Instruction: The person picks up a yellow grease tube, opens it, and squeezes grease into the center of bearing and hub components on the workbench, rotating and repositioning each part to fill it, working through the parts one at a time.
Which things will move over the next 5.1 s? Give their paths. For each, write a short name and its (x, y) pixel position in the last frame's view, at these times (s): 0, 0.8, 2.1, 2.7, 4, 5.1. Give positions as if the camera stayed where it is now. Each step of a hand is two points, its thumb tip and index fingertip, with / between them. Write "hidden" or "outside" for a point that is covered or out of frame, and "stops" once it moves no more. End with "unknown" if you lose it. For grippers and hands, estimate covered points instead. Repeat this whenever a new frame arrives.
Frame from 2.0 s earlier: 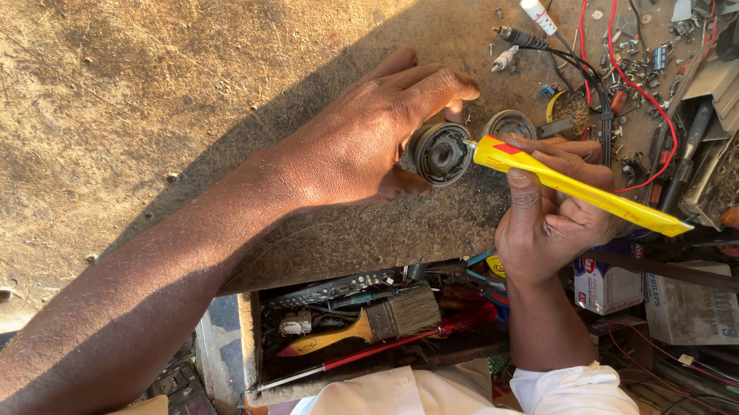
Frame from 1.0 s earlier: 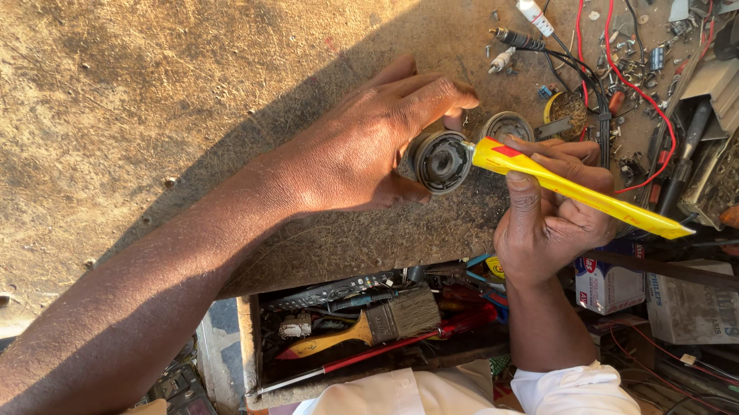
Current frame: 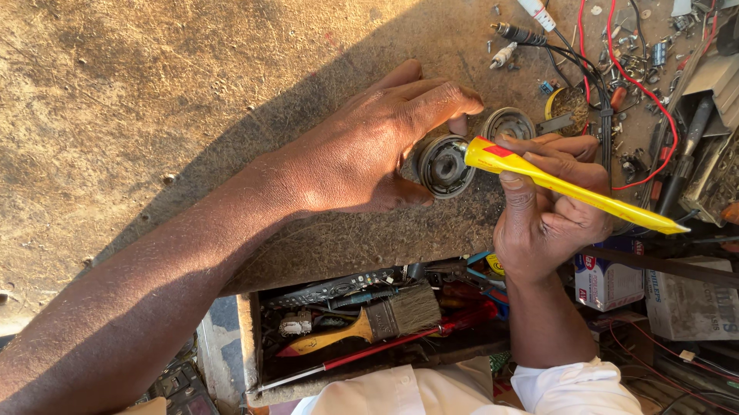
yellow grease tube: (572, 190) (571, 194) (560, 198) (555, 201) (559, 204) (597, 193)
round metal bearing hub: (445, 166) (446, 167) (453, 170) (455, 173) (460, 174) (461, 171)
left hand: (417, 204)/(477, 111) (422, 205)/(481, 112) (429, 204)/(486, 113) (429, 206)/(488, 115) stops
right hand: (506, 164)/(538, 159) (506, 168)/(537, 162) (493, 174)/(527, 165) (495, 182)/(526, 172) (498, 178)/(529, 172) (534, 168)/(564, 164)

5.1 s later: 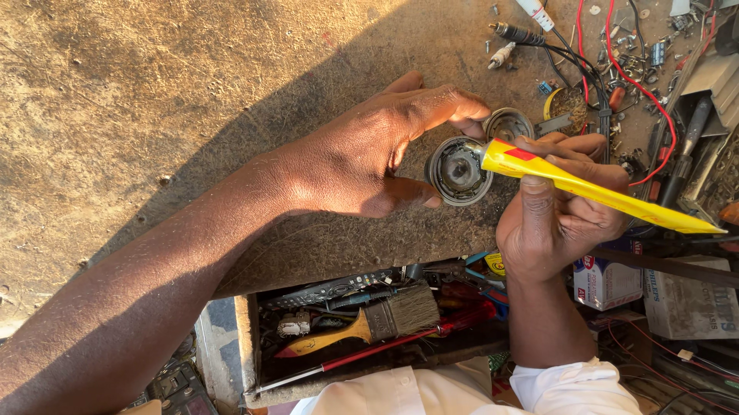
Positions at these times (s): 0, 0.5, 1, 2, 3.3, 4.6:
yellow grease tube: (595, 193) (604, 188) (606, 191) (595, 202) (630, 193) (606, 166)
round metal bearing hub: (460, 171) (460, 164) (459, 161) (460, 162) (459, 153) (436, 147)
left hand: (429, 203)/(491, 112) (434, 200)/(495, 108) (434, 199)/(494, 100) (430, 193)/(495, 106) (433, 190)/(487, 99) (421, 203)/(454, 95)
right hand: (532, 167)/(562, 164) (544, 166)/(568, 159) (544, 169)/(570, 163) (538, 175)/(567, 171) (578, 181)/(609, 167) (550, 164)/(572, 148)

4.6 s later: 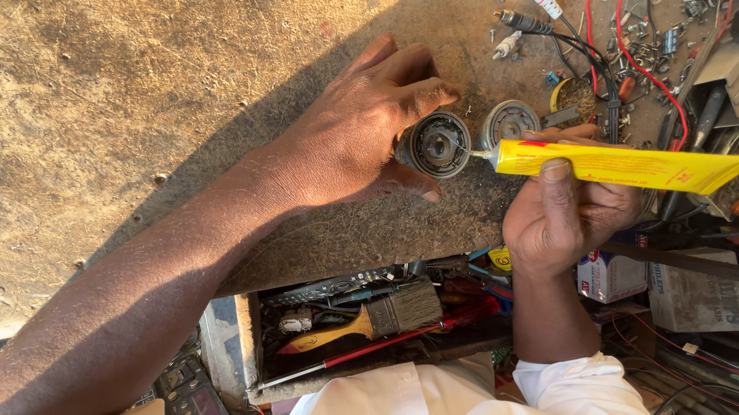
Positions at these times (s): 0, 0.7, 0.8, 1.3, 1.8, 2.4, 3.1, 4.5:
yellow grease tube: (614, 166) (610, 172) (610, 173) (603, 174) (589, 172) (583, 172) (581, 173) (575, 183)
left hand: (422, 203)/(456, 92) (416, 181)/(468, 87) (415, 178)/(463, 83) (426, 188)/(464, 82) (427, 184)/(469, 72) (428, 187)/(466, 73) (428, 188)/(459, 84) (415, 187)/(456, 105)
right hand: (555, 163)/(579, 147) (549, 169)/(565, 154) (548, 166)/(568, 153) (536, 154)/(554, 140) (523, 148)/(545, 137) (514, 154)/(527, 139) (513, 157)/(528, 146) (503, 172)/(520, 159)

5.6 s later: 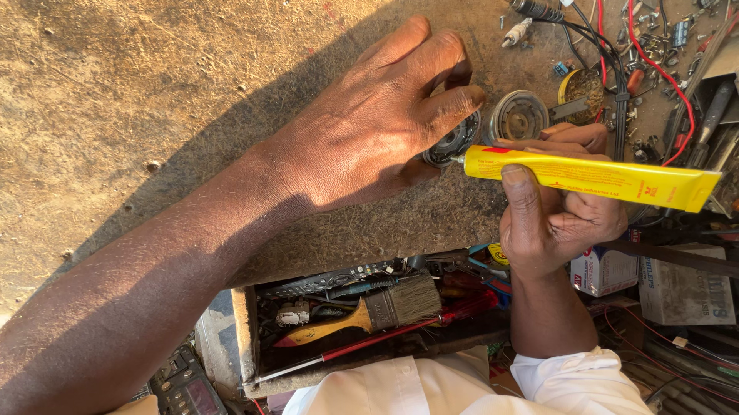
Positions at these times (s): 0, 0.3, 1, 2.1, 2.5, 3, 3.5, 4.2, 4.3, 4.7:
yellow grease tube: (584, 175) (591, 175) (587, 180) (575, 183) (576, 184) (606, 173) (604, 176) (596, 180) (592, 184) (569, 186)
left hand: (427, 170)/(468, 95) (423, 175)/(468, 94) (425, 169)/(470, 89) (429, 166)/(467, 94) (426, 168)/(470, 97) (422, 179)/(472, 101) (415, 174)/(476, 110) (423, 161)/(478, 100) (426, 147)/(474, 98) (427, 139)/(474, 94)
right hand: (510, 162)/(528, 149) (518, 160)/(531, 150) (513, 165)/(534, 157) (501, 171)/(525, 161) (500, 174)/(529, 162) (536, 167)/(561, 150) (533, 170)/(558, 154) (520, 171)/(549, 160) (512, 172)/(541, 160) (492, 174)/(521, 160)

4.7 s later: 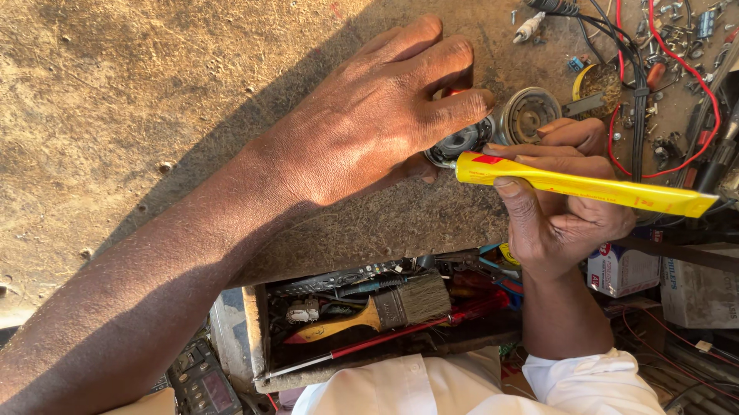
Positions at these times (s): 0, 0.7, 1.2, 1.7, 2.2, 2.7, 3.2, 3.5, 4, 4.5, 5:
yellow grease tube: (580, 186) (575, 182) (623, 174) (657, 169) (686, 150) (687, 148) (697, 147) (686, 137) (683, 131) (663, 102) (607, 87)
round metal bearing hub: (458, 135) (457, 136) (458, 131) (449, 117) (455, 119) (456, 120) (447, 41) (445, 37) (453, 51) (451, 101) (446, 103)
left hand: (435, 139)/(482, 93) (432, 140)/(480, 95) (427, 171)/(486, 95) (439, 176)/(459, 80) (451, 165)/(445, 46) (446, 171)/(505, 44) (430, 98)/outside (434, 95)/outside (439, 108)/outside (444, 152)/(456, 32) (437, 153)/(445, 41)
right hand: (501, 174)/(531, 159) (498, 171)/(526, 156) (559, 159)/(590, 145) (596, 156)/(628, 142) (642, 144)/(643, 129) (646, 143)/(656, 127) (653, 138)/(660, 121) (666, 136)/(658, 105) (659, 129)/(657, 107) (576, 92)/(612, 69) (525, 84)/(552, 63)

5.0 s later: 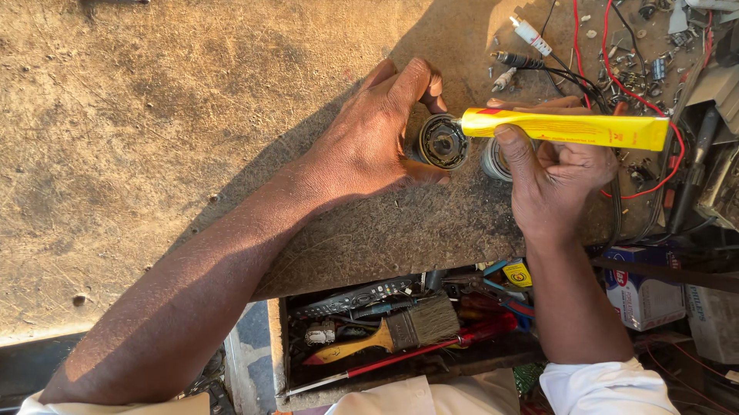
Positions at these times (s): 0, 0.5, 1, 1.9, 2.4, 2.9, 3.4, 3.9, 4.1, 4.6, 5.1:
yellow grease tube: (562, 128) (559, 130) (555, 131) (556, 135) (559, 137) (549, 139) (542, 145) (543, 145) (546, 145) (551, 142) (564, 142)
right hand: (501, 127)/(520, 112) (499, 128)/(515, 115) (491, 126)/(508, 116) (491, 126)/(507, 117) (495, 131)/(515, 120) (488, 134)/(509, 121) (480, 141)/(501, 128) (484, 137)/(505, 123) (484, 137)/(507, 120) (491, 134)/(513, 122) (503, 131)/(523, 122)

